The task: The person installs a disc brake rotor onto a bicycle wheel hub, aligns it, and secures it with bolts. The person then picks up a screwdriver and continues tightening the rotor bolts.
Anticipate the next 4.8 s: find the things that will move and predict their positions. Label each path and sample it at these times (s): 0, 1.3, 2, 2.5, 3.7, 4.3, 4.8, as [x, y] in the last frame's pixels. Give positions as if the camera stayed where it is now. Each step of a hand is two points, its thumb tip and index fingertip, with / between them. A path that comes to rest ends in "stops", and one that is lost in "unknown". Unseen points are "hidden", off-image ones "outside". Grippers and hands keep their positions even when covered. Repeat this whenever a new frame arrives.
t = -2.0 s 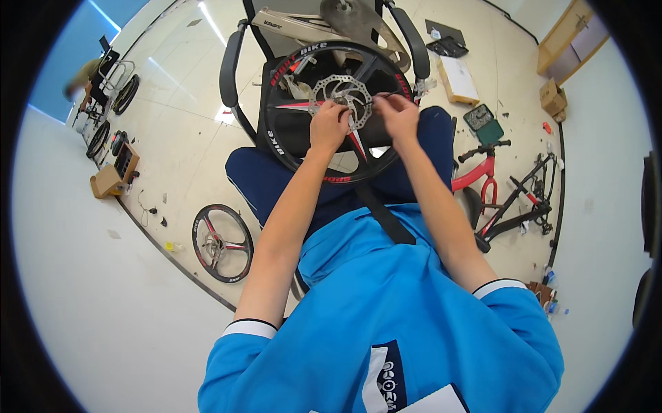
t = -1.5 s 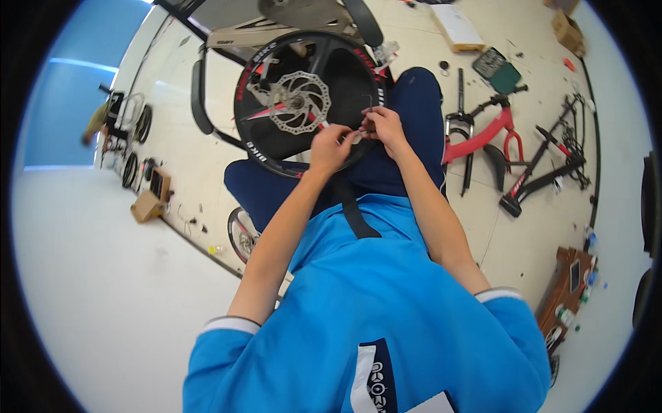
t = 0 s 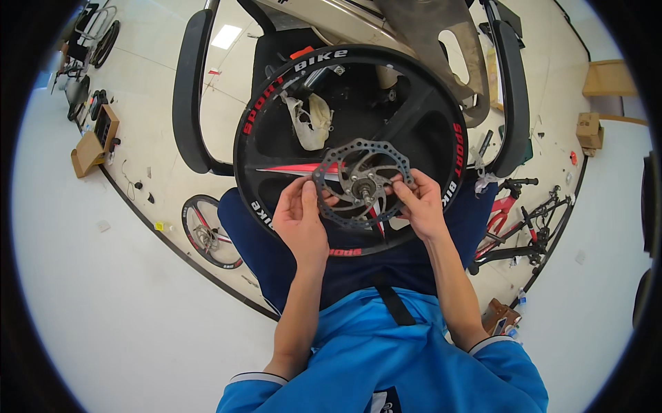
black L-shaped hex key: hidden [464, 213] [464, 207] [392, 215] hidden [358, 232] [367, 227]
left hand: [308, 184]/[310, 175] [389, 115]/[385, 111] [430, 177]/[428, 155] [357, 220]/[353, 210] [347, 234]/[360, 229] [352, 233]/[360, 225] [362, 224]/[359, 222]
right hand: [394, 183]/[392, 181] [460, 219]/[453, 218] [462, 208]/[452, 208] [381, 215]/[381, 208] [359, 220]/[354, 208] [359, 215]/[353, 205] [363, 214]/[357, 202]

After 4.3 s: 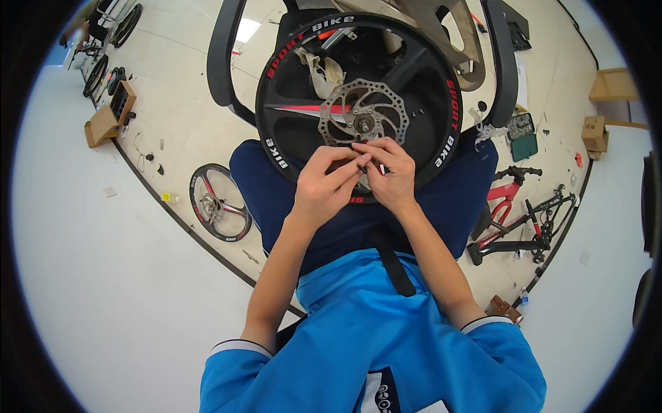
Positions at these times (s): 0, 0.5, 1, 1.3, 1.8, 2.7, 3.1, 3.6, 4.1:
left hand: [357, 169]/[364, 155] [366, 161]/[363, 155] [367, 166]/[366, 155] [360, 167]/[363, 160] [366, 163]/[358, 154] [358, 160]/[356, 152] [368, 159]/[350, 159] [357, 162]/[361, 154] [357, 159]/[352, 155]

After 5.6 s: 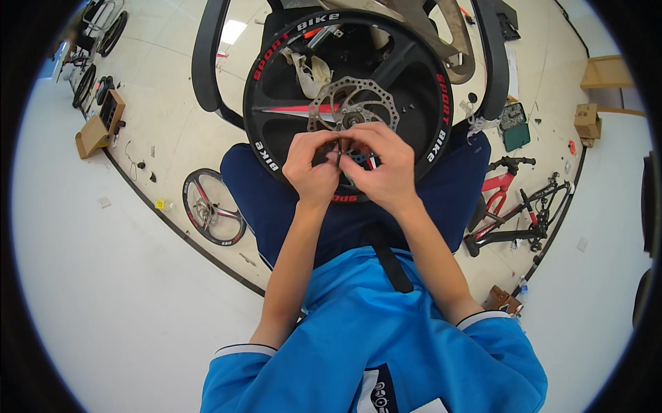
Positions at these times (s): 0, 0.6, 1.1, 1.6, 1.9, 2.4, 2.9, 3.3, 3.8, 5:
black L-shaped hex key: [339, 152] [339, 149] [347, 155] [337, 156] [336, 149] [330, 154] [339, 150] [346, 149] [353, 146] [489, 185]
left hand: [335, 143]/[334, 135] [339, 147]/[336, 135] [340, 144]/[337, 132] [343, 144]/[336, 129] [343, 140]/[332, 137] [335, 140]/[329, 134] [339, 144]/[334, 132] [339, 143]/[336, 128] [339, 138]/[335, 126] [410, 119]/[405, 103]
right hand: [345, 153]/[347, 135] [341, 154]/[338, 138] [342, 151]/[343, 140] [347, 156]/[327, 138] [346, 156]/[339, 131] [337, 156]/[332, 141] [339, 159]/[337, 139] [343, 150]/[343, 138] [344, 148]/[339, 133] [475, 185]/[477, 178]

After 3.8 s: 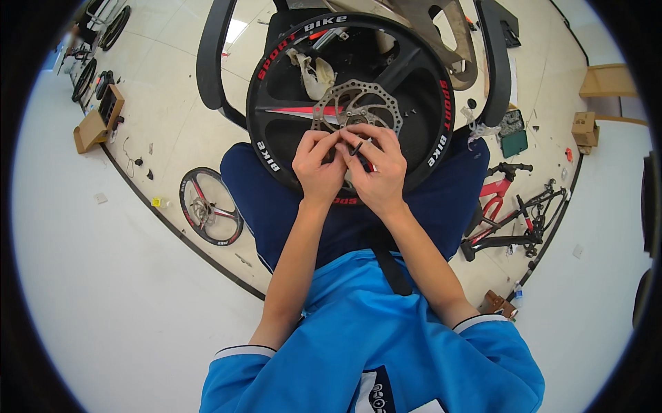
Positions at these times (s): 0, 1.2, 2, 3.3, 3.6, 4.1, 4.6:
black L-shaped hex key: [357, 148] [489, 191] [396, 128] [386, 122] [376, 130] [385, 135] [392, 141]
left hand: [342, 140]/[339, 127] [412, 123]/[407, 107] [368, 136]/[367, 112] [368, 123]/[365, 111] [368, 124]/[369, 112] [368, 119]/[370, 108] [367, 122]/[366, 113]
right hand: [348, 150]/[344, 135] [474, 189]/[477, 183] [377, 124]/[378, 114] [370, 129]/[377, 114] [371, 133]/[368, 116] [372, 126]/[373, 112] [366, 129]/[369, 111]

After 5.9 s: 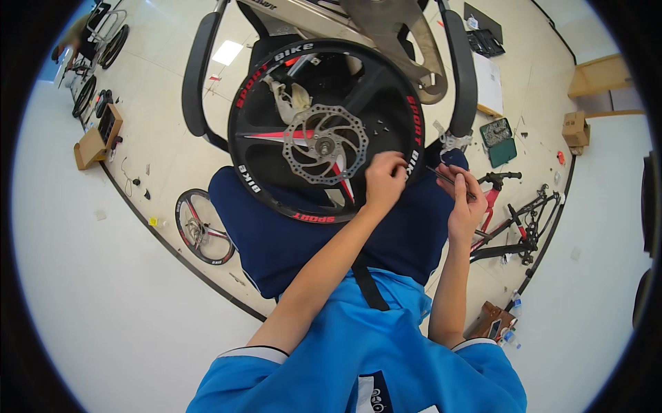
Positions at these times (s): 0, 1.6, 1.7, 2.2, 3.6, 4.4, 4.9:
black L-shaped hex key: [452, 173] [332, 163] [332, 163] [323, 144] [334, 143] [378, 126] [406, 138]
left hand: [399, 163]/[401, 160] [318, 144]/[319, 135] [318, 143]/[319, 135] [317, 143]/[314, 134] [322, 144]/[323, 129] [320, 138]/[315, 132] [327, 132]/[316, 133]
right hand: [459, 174]/[449, 166] [321, 145]/[319, 134] [320, 145]/[318, 134] [318, 151]/[314, 138] [325, 147]/[323, 130] [365, 120]/[364, 105] [396, 134]/[391, 124]

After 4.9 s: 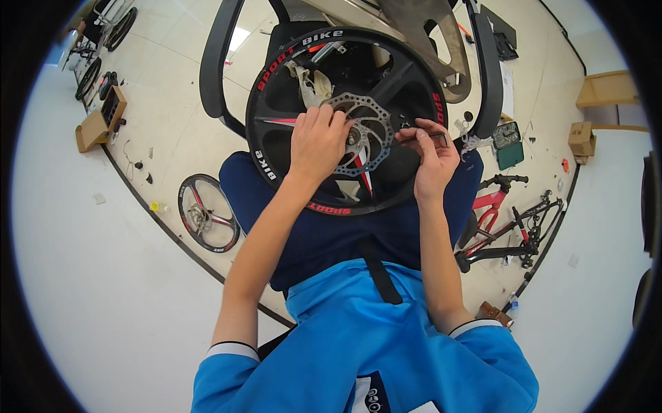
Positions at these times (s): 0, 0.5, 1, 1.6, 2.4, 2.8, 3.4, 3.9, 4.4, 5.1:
black L-shaped hex key: [431, 135] [407, 135] [409, 143] hidden hidden hidden hidden hidden hidden hidden
left hand: [350, 123]/[340, 123] [345, 133]/[344, 123] [352, 138]/[345, 128] [354, 191]/[351, 184] [319, 184]/[317, 179] [310, 140]/[309, 138] [295, 146]/[292, 141] [319, 148]/[315, 144] [320, 155]/[320, 154] [322, 156]/[323, 156]
right hand: [422, 130]/[417, 120] [400, 136]/[394, 131] [402, 145]/[396, 142] [396, 124]/[392, 128] [385, 117]/[391, 107] [385, 133]/[385, 133] [412, 139]/[398, 131] [383, 150]/[393, 131] [384, 143]/[387, 127] [386, 140]/[387, 125]

